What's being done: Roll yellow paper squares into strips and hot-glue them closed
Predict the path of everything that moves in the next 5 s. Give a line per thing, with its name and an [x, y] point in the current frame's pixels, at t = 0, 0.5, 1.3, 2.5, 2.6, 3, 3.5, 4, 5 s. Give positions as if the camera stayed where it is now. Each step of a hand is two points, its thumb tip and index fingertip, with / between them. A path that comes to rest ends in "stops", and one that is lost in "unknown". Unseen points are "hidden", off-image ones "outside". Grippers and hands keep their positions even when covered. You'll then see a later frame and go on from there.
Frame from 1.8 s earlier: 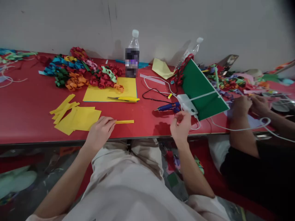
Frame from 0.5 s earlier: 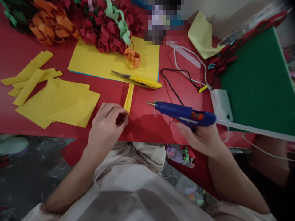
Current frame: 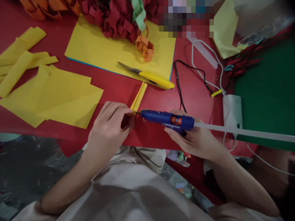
blue hot glue gun: [168, 120] [164, 120] [171, 96] [191, 113] [200, 112] [202, 111] [199, 109] stops
rolled yellow paper strip: [138, 99] [138, 99] [137, 99] [139, 104] [140, 107] [142, 109] [142, 110] [141, 111] [135, 109]
left hand: [129, 117]/[134, 116] [129, 117]/[135, 116] [130, 116]/[133, 115] [123, 112]/[124, 111] [122, 111]/[126, 109] [124, 110]/[134, 105] [125, 111]/[134, 106] [125, 112]/[133, 106] [134, 125]/[139, 111]
right hand: [165, 130]/[165, 126] [162, 130]/[165, 130] [168, 106]/[170, 110] [191, 121]/[184, 117] [199, 120]/[191, 114] [202, 119]/[197, 115] [231, 140]/[229, 138] [163, 116]/[154, 109] [151, 120]/[142, 106]

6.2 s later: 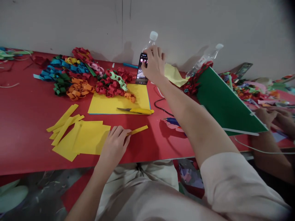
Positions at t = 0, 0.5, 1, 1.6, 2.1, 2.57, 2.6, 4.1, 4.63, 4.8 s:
rolled yellow paper strip: [137, 130] [136, 129] [136, 131] [137, 139] [137, 141] [139, 143] [139, 142] [143, 139] [141, 141] [127, 142]
left hand: [128, 135]/[131, 132] [128, 135]/[131, 131] [127, 134]/[127, 133] [134, 140]/[132, 140] [129, 139]/[127, 138] [133, 142]/[131, 138] [133, 141]/[131, 139] [133, 152]/[140, 140] [127, 158]/[134, 142] [118, 162]/[116, 145]
right hand: [144, 61]/[143, 54] [146, 59]/[145, 51] [142, 81]/[138, 80] [139, 140]/[136, 141] [146, 142]/[144, 142] [146, 144]/[146, 141] [146, 144]/[147, 142] [153, 149]/[145, 137] [150, 140]/[147, 138] [136, 135]/[133, 136]

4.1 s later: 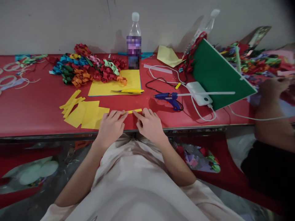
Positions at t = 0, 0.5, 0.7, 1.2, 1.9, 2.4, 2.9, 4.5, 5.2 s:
rolled yellow paper strip: [131, 112] [131, 112] [120, 110] [91, 93] [78, 100] stops
yellow paper square: [95, 118] [95, 118] [99, 117] [107, 120] [133, 116] [131, 117] [131, 118] [133, 115] [134, 113]
left hand: [122, 121]/[129, 113] [117, 124]/[122, 112] [110, 128]/[108, 114] [95, 130]/[102, 123] [126, 105]/[128, 109] [128, 110]/[127, 108] [128, 111]/[128, 111] unknown
right hand: [140, 120]/[134, 111] [138, 113]/[136, 112] [123, 106]/[121, 107] [80, 95]/[77, 94] [142, 111]/[137, 109] [137, 109]/[135, 108] [135, 112]/[133, 110] [137, 108]/[136, 108] [137, 109]/[135, 108]

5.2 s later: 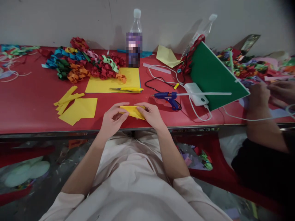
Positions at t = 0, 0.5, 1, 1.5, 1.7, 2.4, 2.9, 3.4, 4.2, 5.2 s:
left hand: [129, 113]/[129, 113] [128, 109]/[123, 101] [128, 107]/[124, 102] [128, 108]/[125, 103] [127, 107]/[125, 104] [129, 106]/[127, 107] [129, 108]/[126, 103] [127, 107]/[124, 103] [128, 112]/[128, 108] [130, 111]/[131, 113]

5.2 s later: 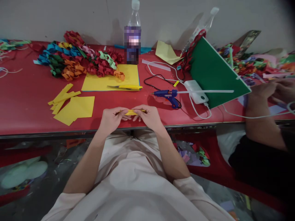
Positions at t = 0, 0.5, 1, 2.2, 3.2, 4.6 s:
left hand: [129, 110]/[130, 112] [131, 113]/[129, 112] [128, 110]/[127, 107] [126, 109]/[128, 109] [130, 112]/[129, 113] [123, 108]/[126, 107]
right hand: [133, 111]/[132, 111] [133, 113]/[132, 111] [134, 113]/[132, 107] [137, 111]/[132, 110] [132, 112]/[131, 113] [133, 118]/[131, 110]

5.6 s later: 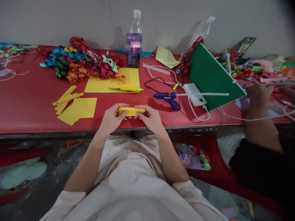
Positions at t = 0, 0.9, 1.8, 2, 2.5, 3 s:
left hand: [129, 112]/[128, 106] [128, 112]/[128, 109] [131, 113]/[129, 113] [130, 112]/[130, 113] [130, 113]/[129, 111] [130, 114]/[128, 114]
right hand: [137, 114]/[135, 107] [135, 115]/[133, 114] [133, 115]/[132, 112] [134, 114]/[130, 112] [134, 115]/[129, 111] [133, 115]/[130, 115]

